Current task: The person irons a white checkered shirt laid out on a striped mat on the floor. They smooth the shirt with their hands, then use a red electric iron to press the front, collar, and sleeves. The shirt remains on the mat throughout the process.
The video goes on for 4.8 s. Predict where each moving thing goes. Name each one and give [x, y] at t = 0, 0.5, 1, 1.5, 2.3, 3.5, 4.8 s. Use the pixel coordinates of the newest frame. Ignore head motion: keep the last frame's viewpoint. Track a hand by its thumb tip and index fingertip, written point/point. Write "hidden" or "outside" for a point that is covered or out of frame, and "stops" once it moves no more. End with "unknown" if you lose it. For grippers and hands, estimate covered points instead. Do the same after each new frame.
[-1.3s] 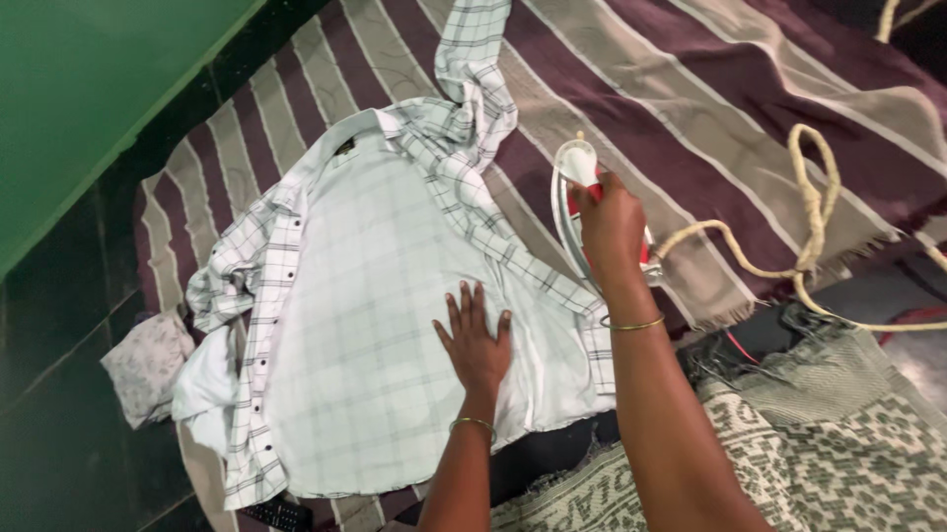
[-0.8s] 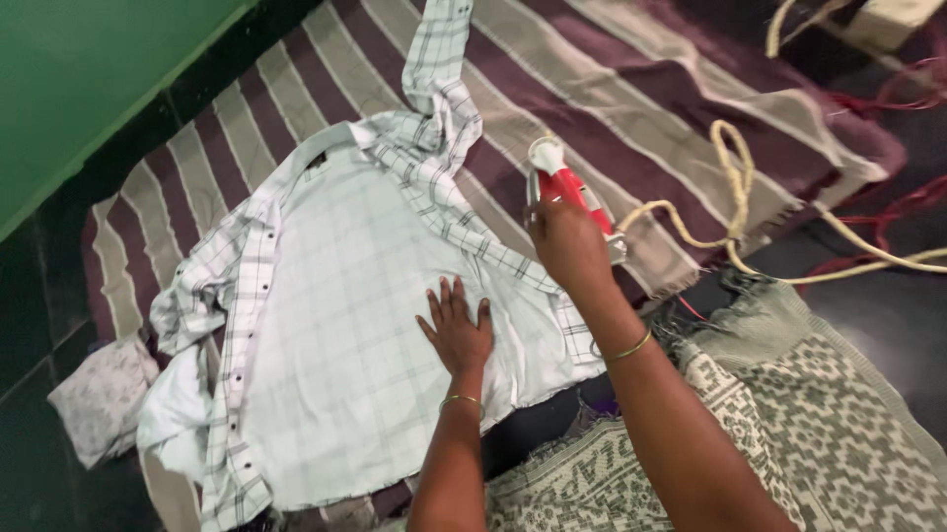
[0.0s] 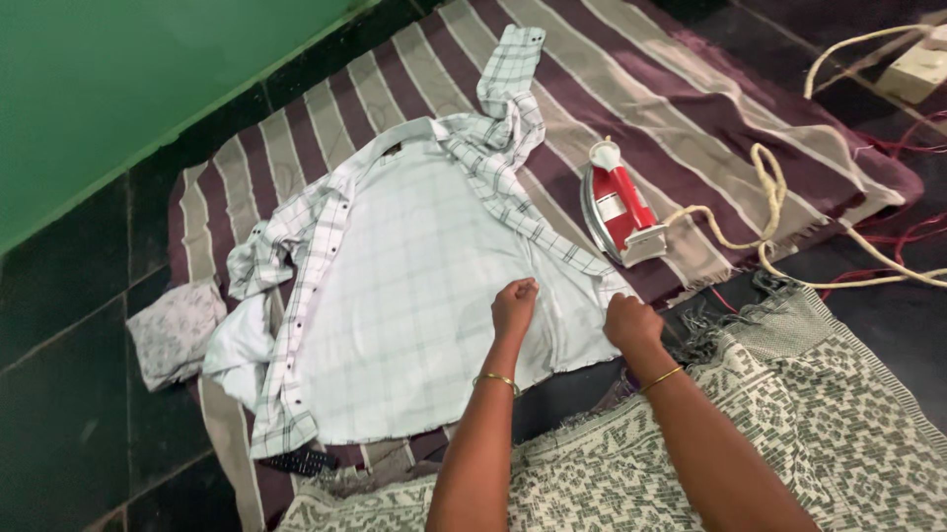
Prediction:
white checkered shirt: [419, 278] [418, 280] [415, 276] [413, 279] [399, 280] [396, 274] [415, 262]
left hand: [535, 285]/[531, 282] [542, 276]/[519, 251] [464, 287]/[463, 258] [440, 315]/[432, 286] [432, 356]/[420, 359] [456, 168]/[435, 155] [395, 153]/[390, 136]
right hand: [615, 314]/[621, 308] [528, 344]/[525, 332] [469, 380]/[463, 370] [560, 314]/[557, 307] [550, 319]/[549, 315] [500, 309]/[495, 295] [505, 145]/[506, 111]

